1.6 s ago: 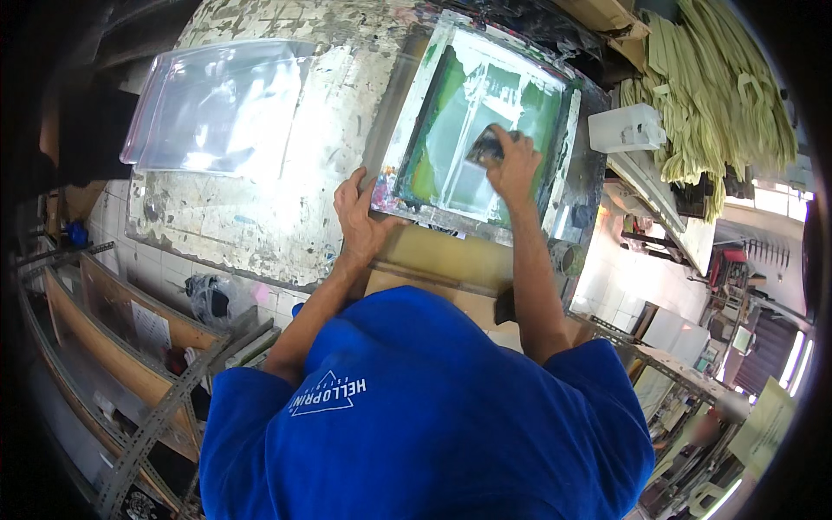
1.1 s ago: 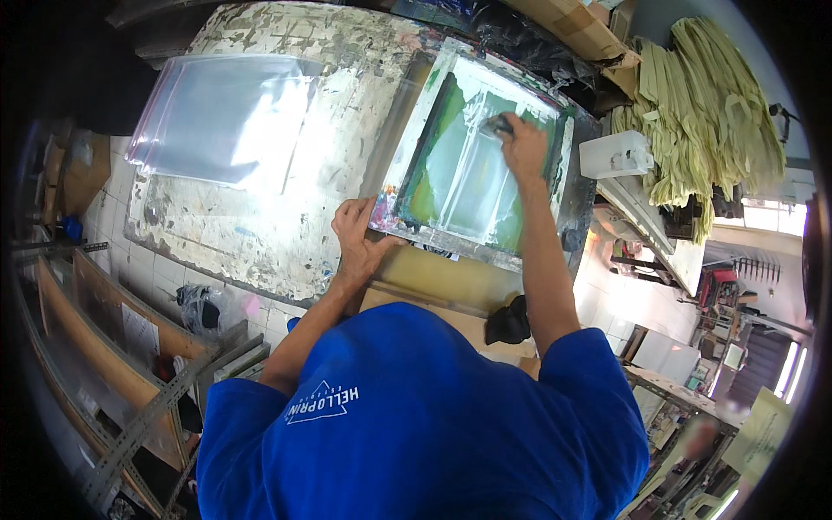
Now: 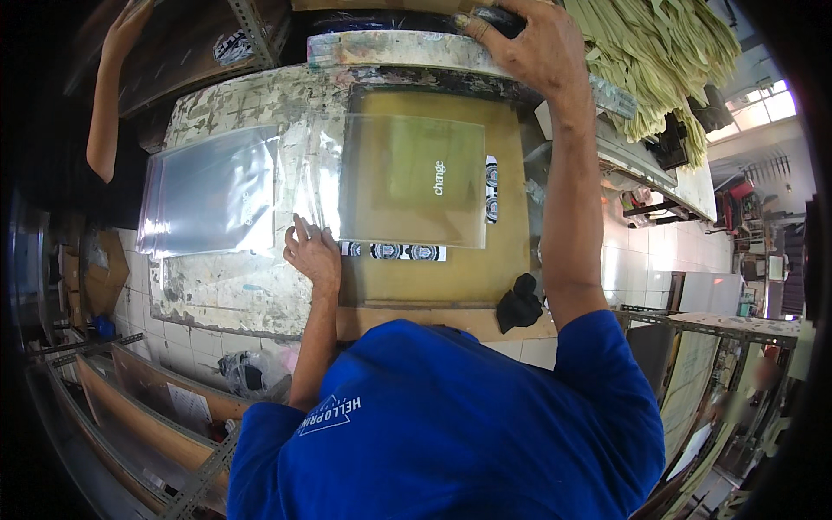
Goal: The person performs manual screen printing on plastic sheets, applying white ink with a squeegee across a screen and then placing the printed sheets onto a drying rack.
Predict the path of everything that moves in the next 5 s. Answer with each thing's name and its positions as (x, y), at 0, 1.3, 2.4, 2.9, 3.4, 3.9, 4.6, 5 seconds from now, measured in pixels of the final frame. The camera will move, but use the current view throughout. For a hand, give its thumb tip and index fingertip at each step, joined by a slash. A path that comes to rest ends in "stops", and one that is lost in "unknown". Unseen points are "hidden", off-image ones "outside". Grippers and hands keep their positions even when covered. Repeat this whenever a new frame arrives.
screen printing frame with green mesh: (455, 45) (456, 39) (459, 46) (486, 68) (430, 143) (435, 158) (434, 160) (438, 146)
small dark squeegee: (491, 19) (491, 13) hidden hidden (472, 162) (438, 215) (450, 118) (458, 200)
clear plastic sheet: (390, 182) (397, 179) (262, 200) (238, 234) stops
left hand: (325, 232)/(314, 227) (326, 222)/(319, 215) (187, 249)/(186, 248) (215, 229)/(203, 229) (403, 208)/(351, 168) (393, 259)/(357, 229) (393, 257)/(355, 229) (390, 244)/(346, 216)
right hand: (469, 23)/outside (465, 10)/outside (468, 11)/outside (468, 11)/outside (462, 167)/(474, 142) (444, 231)/(433, 191) (453, 124)/(448, 107) (452, 214)/(453, 190)

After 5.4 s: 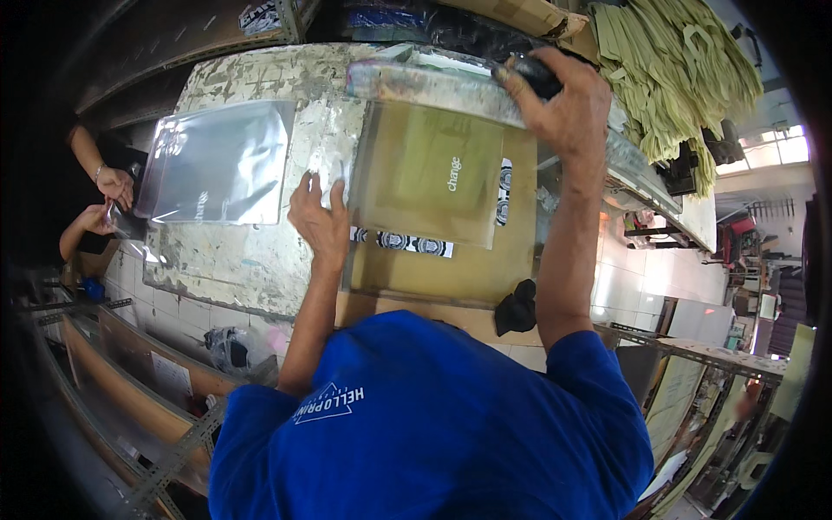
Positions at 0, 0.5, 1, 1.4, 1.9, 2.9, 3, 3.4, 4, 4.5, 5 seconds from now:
screen printing frame with green mesh: (462, 75) (480, 54) (486, 54) (482, 58) (500, 64) (445, 154) (446, 151) (440, 151) (442, 149) (442, 151) (439, 145)
small dark squeegee: (530, 74) (534, 41) (538, 39) (549, 43) (564, 49) (446, 211) (448, 206) (470, 123) (490, 208) (488, 132) (488, 78)
clear plastic sheet: (410, 172) (408, 172) (375, 151) (253, 176) (237, 194) (237, 194) (237, 194) (237, 194) (237, 194) hidden hidden
left hand: (340, 187)/(322, 176) (343, 196)/(338, 195) (266, 141)/(266, 138) (167, 216)/(170, 219) (172, 213)/(156, 223) (395, 248)/(365, 212) (395, 250)/(365, 214) (397, 251)/(364, 217) (399, 250)/(362, 214) (399, 254)/(360, 218) (401, 257)/(363, 220)
right hand: (501, 78)/(530, 56) (509, 42)/(531, 25) (515, 37)/(529, 12) (512, 36)/outside (519, 41)/(527, 14) (452, 225)/(446, 187) (452, 219)/(447, 180) (472, 134)/(471, 102) (492, 224)/(485, 183) (487, 142)/(486, 110) (472, 84)/(483, 49)

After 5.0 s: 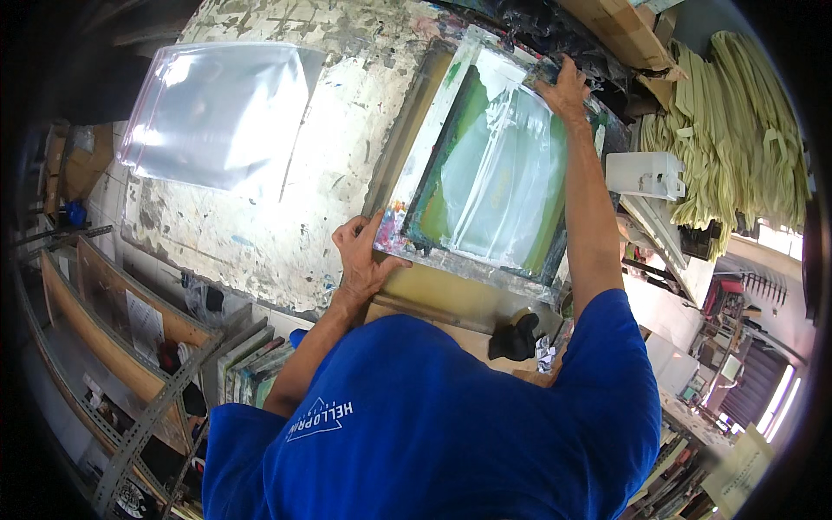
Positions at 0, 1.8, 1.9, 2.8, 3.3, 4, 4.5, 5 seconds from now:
screen printing frame with green mesh: (494, 162) (532, 145) (534, 150) (524, 187) (508, 167) stops
small dark squeegee: (551, 81) (578, 234) (577, 236) (592, 276) (578, 239) hidden hidden hidden
clear plastic sheet: hidden (329, 254) (325, 246) outside outside outside outside hidden
stack of clear plastic sheets: (218, 114) (218, 114) (218, 114) (218, 114) (218, 114) (218, 114) (199, 117) (191, 120)
left hand: (413, 265)/(379, 214) (239, 156)/(232, 144) (229, 158)/(221, 147) (351, 185)/(384, 176) (356, 197)/(375, 188) (311, 250)/(316, 241) (218, 239)/(229, 230) (224, 194)/(243, 192)
right hand: (534, 84)/(558, 50) (534, 263)/(571, 228) (531, 263)/(568, 228) (571, 284)/(600, 283) (551, 277)/(557, 269) (433, 232)/(438, 207) (274, 186)/(272, 156) (272, 168)/(276, 141)

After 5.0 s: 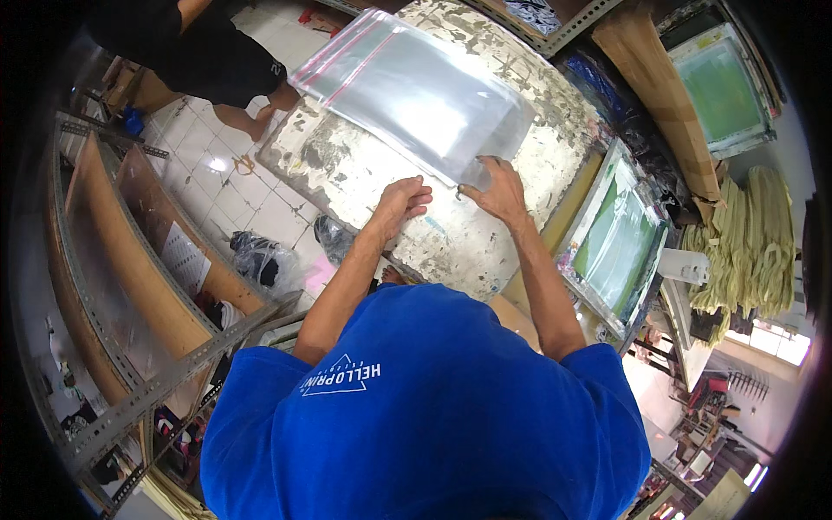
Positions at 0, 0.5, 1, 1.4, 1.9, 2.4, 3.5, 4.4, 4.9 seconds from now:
screen printing frame with green mesh: (616, 239) (616, 239) (616, 239) (616, 239) (616, 239) (616, 239) (632, 236) (659, 223) (657, 218)
stack of clear plastic sheets: (416, 97) (418, 104) (418, 134) (416, 141) (404, 135) (442, 164) (482, 178) (565, 223) (581, 235)
left hand: (420, 179)/(423, 185) (475, 180)/(481, 189) (405, 208)/(409, 212) (376, 192)/(374, 197) (371, 175)/(363, 174) (419, 208)/(416, 200) (481, 225)/(474, 213) (566, 264)/(551, 261) (590, 265)/(582, 267)
right hand: (476, 180)/(487, 161) (503, 182)/(513, 179) (526, 172)/(513, 173) (496, 176)/(503, 172) (493, 173)/(496, 165) (532, 185)/(531, 177) (640, 317)/(654, 303) (687, 293)/(710, 283) (692, 294)/(715, 281)

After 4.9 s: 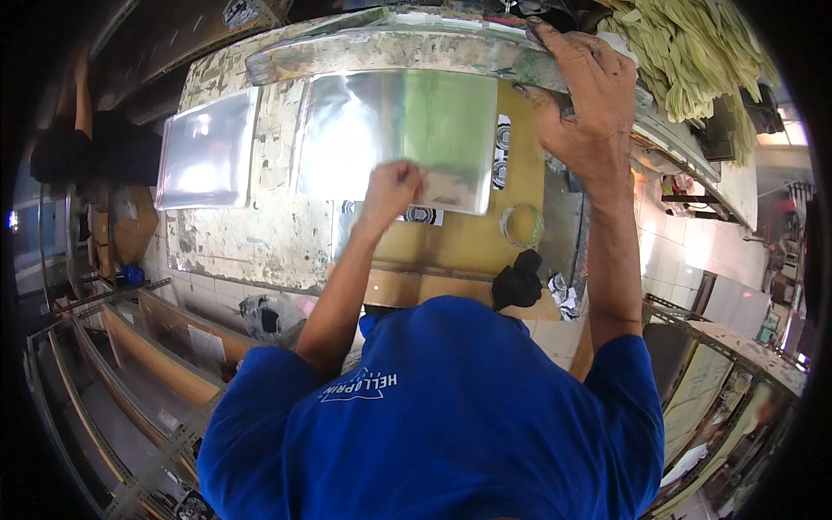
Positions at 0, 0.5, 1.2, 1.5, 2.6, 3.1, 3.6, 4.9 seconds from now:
screen printing frame with green mesh: (435, 45) (440, 39) (435, 41) (429, 44) (436, 48) (449, 108) (446, 121) (449, 112)
small dark squeegee: hidden hidden (574, 171) (574, 171) (574, 171) (574, 171) (574, 171) (428, 186)
stack of clear plastic sheets: (395, 140) (399, 145) (400, 145) (399, 147) (404, 143) (324, 133) stops
roll of clear tape: (521, 225) (521, 225) (521, 225) (521, 225) (521, 225) (519, 225) (568, 220) (559, 222)
left hand: (420, 165)/(418, 172) (407, 83)/(406, 69) (413, 81)/(415, 70) (413, 82)/(412, 73) (408, 78)/(402, 61) (343, 163)/(309, 143) (383, 212)/(336, 192) (399, 218)/(345, 191)
right hand: (542, 88)/(537, 26) (540, 59)/(553, 4) (539, 46)/outside (542, 48)/outside (541, 62)/(546, 6) (497, 236)/(514, 218) (566, 212)/(581, 193) (455, 188)/(436, 165)

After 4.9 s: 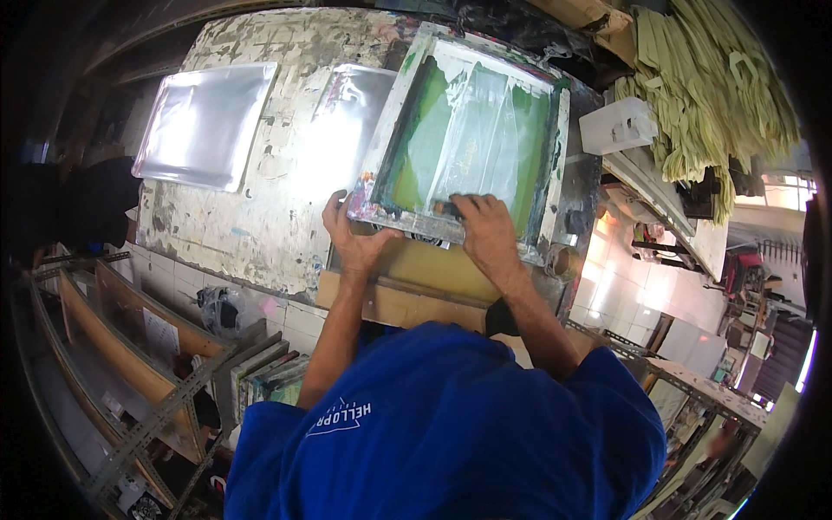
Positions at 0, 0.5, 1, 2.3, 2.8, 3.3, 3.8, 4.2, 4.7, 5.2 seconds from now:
screen printing frame with green mesh: (471, 136) (467, 137) (468, 142) (516, 45) (511, 38) (507, 43) (482, 96) (471, 140) (465, 140) (466, 135)
small dark squeegee: (450, 208) (448, 198) (479, 114) (580, 30) (568, 56) (556, 82) (544, 105) (462, 190) (470, 148) (476, 128)
clear plastic sheet: hidden hidden hidden (409, 153) (401, 136) (244, 148) (147, 166) (147, 166) hidden hidden
left hand: (405, 234)/(353, 195) (404, 231)/(355, 194) (404, 235)/(356, 196) (328, 184)/(317, 182) (273, 128)/(275, 125) (165, 192)/(166, 191) (295, 135)/(268, 108) (388, 227)/(363, 187) (387, 233)/(358, 195) (386, 228)/(358, 193)
right hand: (470, 214)/(459, 188) (456, 215)/(450, 169) (484, 126)/(483, 91) (552, 25)/(572, 11) (558, 19)/outside (556, 20)/outside (515, 107)/(545, 89) (467, 190)/(469, 170) (473, 165)/(474, 124) (484, 141)/(480, 121)

